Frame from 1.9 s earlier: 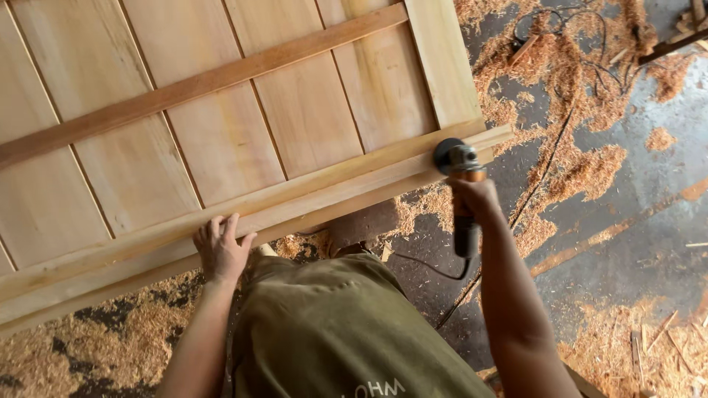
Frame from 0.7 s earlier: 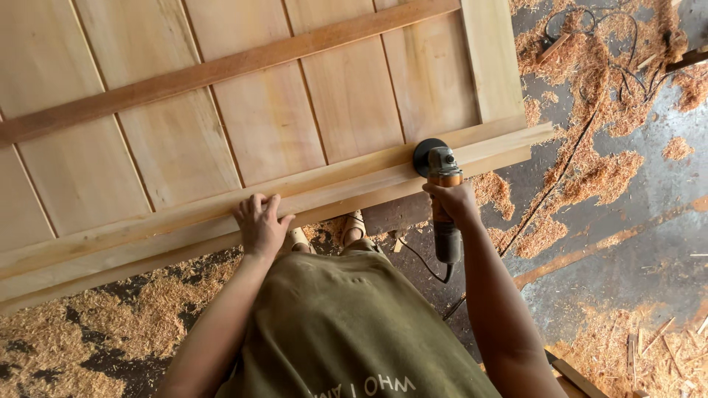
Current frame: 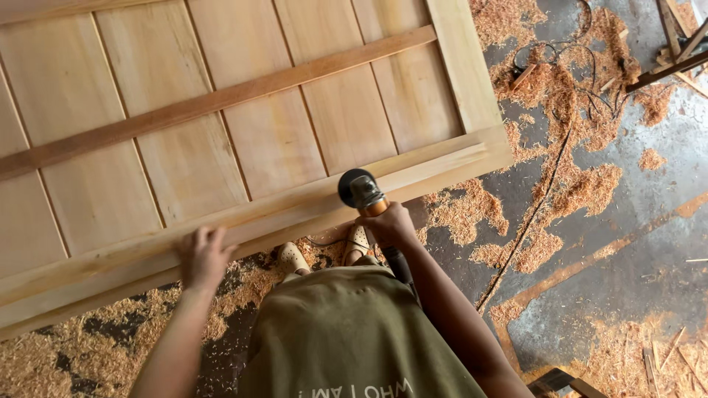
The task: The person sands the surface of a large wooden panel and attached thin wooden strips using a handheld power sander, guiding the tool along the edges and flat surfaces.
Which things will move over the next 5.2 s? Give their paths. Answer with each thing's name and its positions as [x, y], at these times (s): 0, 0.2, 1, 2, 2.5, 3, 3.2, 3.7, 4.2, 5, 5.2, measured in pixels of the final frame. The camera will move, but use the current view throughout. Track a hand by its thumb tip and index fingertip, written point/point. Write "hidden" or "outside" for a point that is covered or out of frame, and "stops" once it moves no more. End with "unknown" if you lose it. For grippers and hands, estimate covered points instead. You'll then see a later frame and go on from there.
orange and black power sander: [377, 218] [384, 218] [480, 194] [477, 184] [459, 197] [403, 217] [389, 225] [442, 206] [380, 233] [367, 234] [415, 218]
long pale wooden strip: [249, 230] [246, 233] [266, 234] [255, 238] [253, 237] [251, 236] [252, 235] [250, 239] [229, 243] [222, 242] [229, 241]
left hand: [238, 247]/[225, 230] [221, 259]/[202, 237] [227, 261]/[205, 244] [231, 260]/[209, 244] [232, 258]/[211, 241] [233, 257]/[212, 240] [233, 256]/[213, 240] [235, 257]/[214, 242] [249, 252]/[224, 231] [135, 270]/[88, 268] [139, 270]/[94, 268]
right hand: [361, 222]/[376, 222] [367, 223]/[383, 222] [464, 182]/[472, 186] [457, 174]/[466, 176] [442, 189]/[452, 189] [385, 215]/[401, 213] [375, 225]/[391, 224] [424, 202]/[434, 203] [361, 229]/[376, 229] [348, 233]/[364, 230] [396, 212]/[408, 209]

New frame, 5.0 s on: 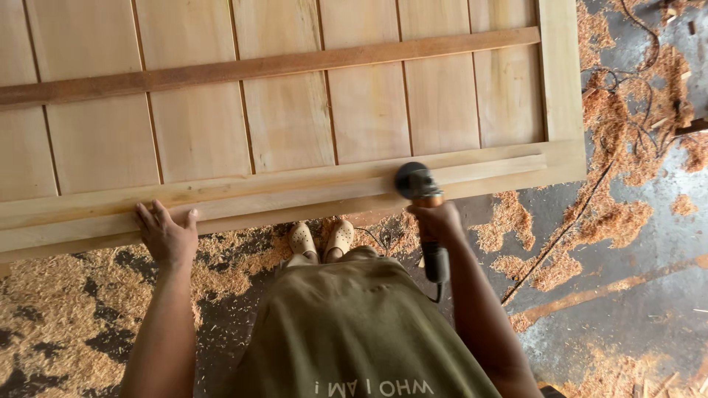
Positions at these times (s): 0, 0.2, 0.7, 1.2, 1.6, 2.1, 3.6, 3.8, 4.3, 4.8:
orange and black power sander: [428, 218] [476, 211] [437, 212] [344, 227] [278, 233] [287, 224] [335, 234] [309, 236] [251, 235] [240, 241]
long pale wooden strip: [277, 199] [283, 200] [268, 199] [235, 209] [214, 213] [234, 200] [219, 207] [203, 207] [181, 204] [201, 208]
left hand: [194, 209]/[149, 198] [197, 210]/[154, 199] [195, 207]/[150, 198] [134, 223]/[77, 212] [79, 229]/[6, 232] [83, 222]/[10, 224] [87, 225]/[16, 227] [92, 228]/[27, 221] [91, 233]/[42, 216] [78, 236]/[48, 217]
right hand: [410, 212]/[423, 213] [459, 202]/[469, 201] [419, 205]/[431, 204] [325, 221]/[340, 224] [258, 231]/[275, 229] [266, 227]/[289, 224] [317, 221]/[331, 222] [291, 225]/[306, 225] [230, 230]/[247, 230] [219, 243]/[238, 240]

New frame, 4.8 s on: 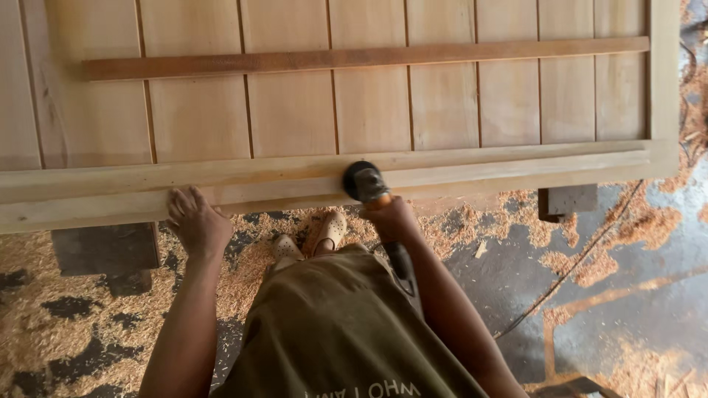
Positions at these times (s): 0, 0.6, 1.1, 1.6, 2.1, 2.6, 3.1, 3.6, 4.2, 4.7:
orange and black power sander: [383, 216] [470, 211] [383, 212] [319, 215] [271, 218] [354, 213] [410, 201] [348, 205] [257, 218] [185, 221]
long pale wooden strip: [326, 186] [335, 185] [301, 181] [267, 184] [286, 179] [274, 185] [268, 185] [242, 188] [166, 195] [150, 191]
left hand: [215, 206]/[187, 186] [215, 212]/[183, 191] [167, 208]/[137, 187] [80, 214]/[21, 196] [78, 214]/[8, 204] [57, 213]/outside [52, 217]/outside [56, 216]/outside [45, 233]/[6, 211] [24, 224]/outside
right hand: [364, 217]/[377, 215] [455, 199]/[467, 197] [364, 208]/[377, 211] [301, 212]/[316, 214] [252, 223]/[273, 218] [336, 212]/[352, 210] [396, 187]/[408, 189] [331, 197]/[342, 199] [235, 216]/[254, 214] [163, 217]/[186, 220]

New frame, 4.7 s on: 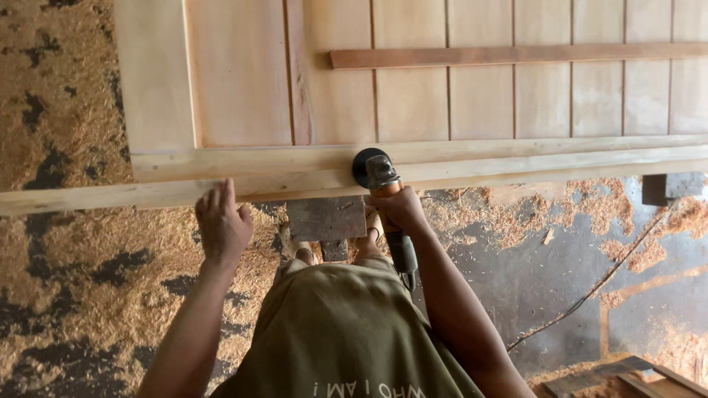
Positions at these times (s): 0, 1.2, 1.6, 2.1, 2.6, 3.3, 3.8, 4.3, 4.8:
orange and black power sander: [388, 206] [552, 201] [497, 208] [432, 213] [395, 209] [513, 207] [522, 204] [473, 204] [434, 206]
long pale wooden strip: [348, 178] [465, 162] [451, 173] [449, 172] [454, 168] [460, 173] [455, 179] [438, 178] [451, 174]
left hand: [246, 204]/[228, 178] [303, 177]/[271, 158] [217, 198]/[159, 194] [214, 197]/[184, 198] [221, 189]/[189, 188] [223, 199]/[191, 200] [217, 201]/[181, 200] stops
right hand: [371, 202]/[385, 205] [539, 192]/[544, 192] [480, 203]/[489, 202] [414, 208]/[425, 211] [377, 208]/[391, 209] [494, 200]/[503, 199] [509, 190]/[516, 192] [458, 195]/[467, 197] [416, 200]/[426, 201]

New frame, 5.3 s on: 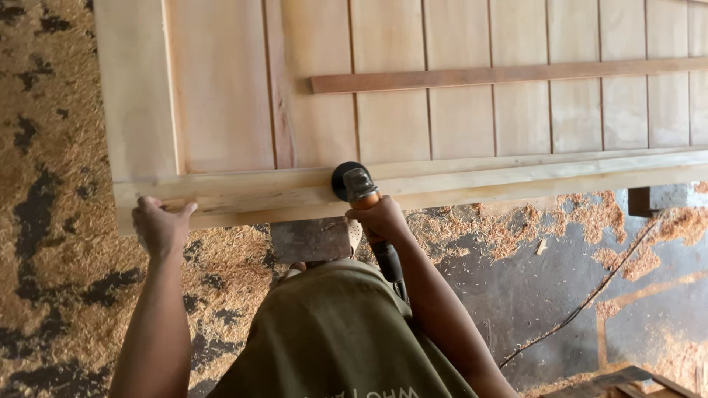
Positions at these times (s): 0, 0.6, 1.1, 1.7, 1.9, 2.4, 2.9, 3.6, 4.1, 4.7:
orange and black power sander: [370, 216] [488, 209] [552, 206] [486, 216] [450, 219] [354, 233] [290, 230] [416, 228] [342, 217] [264, 230]
long pale wooden strip: [437, 184] [436, 182] [442, 178] [431, 181] [416, 184] [417, 181] [429, 176] [439, 178] [413, 176] [391, 178]
left hand: [193, 208]/[159, 206] [198, 207]/[163, 206] [186, 210]/[151, 210] [185, 214]/[150, 214] [185, 214]/[149, 213] [182, 214]/[148, 209] [172, 211]/[160, 211] [171, 212]/[159, 213] [166, 205]/[158, 205] [151, 214]/[148, 215]
right hand: [352, 218]/[367, 216] [472, 203]/[480, 202] [540, 192]/[545, 195] [473, 202]/[481, 200] [435, 209]/[442, 209] [335, 228]/[349, 224] [272, 231]/[292, 230] [395, 217]/[407, 213] [322, 209]/[338, 210] [242, 224]/[261, 221]

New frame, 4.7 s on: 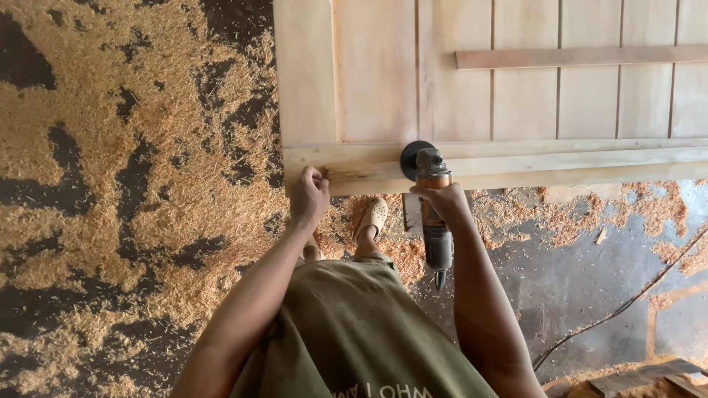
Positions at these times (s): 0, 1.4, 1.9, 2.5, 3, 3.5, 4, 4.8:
orange and black power sander: [433, 201] [478, 217] [437, 209] [382, 215] [421, 216] [492, 210] [519, 205] [435, 201]
long pale wooden strip: [514, 165] [539, 166] stops
left hand: [325, 179]/[321, 180] [478, 223]/[486, 239] [422, 210]/[440, 226] [366, 223]/[390, 226] [401, 218]/[425, 226] [473, 210]/[491, 225] [509, 199]/[522, 226] [423, 200]/[447, 217]
right hand: [415, 194]/[425, 193] [458, 211]/[471, 211] [419, 203]/[430, 205] [360, 218]/[377, 218] [404, 213]/[419, 213] [476, 203]/[484, 205] [505, 193]/[511, 195] [415, 196]/[424, 196]

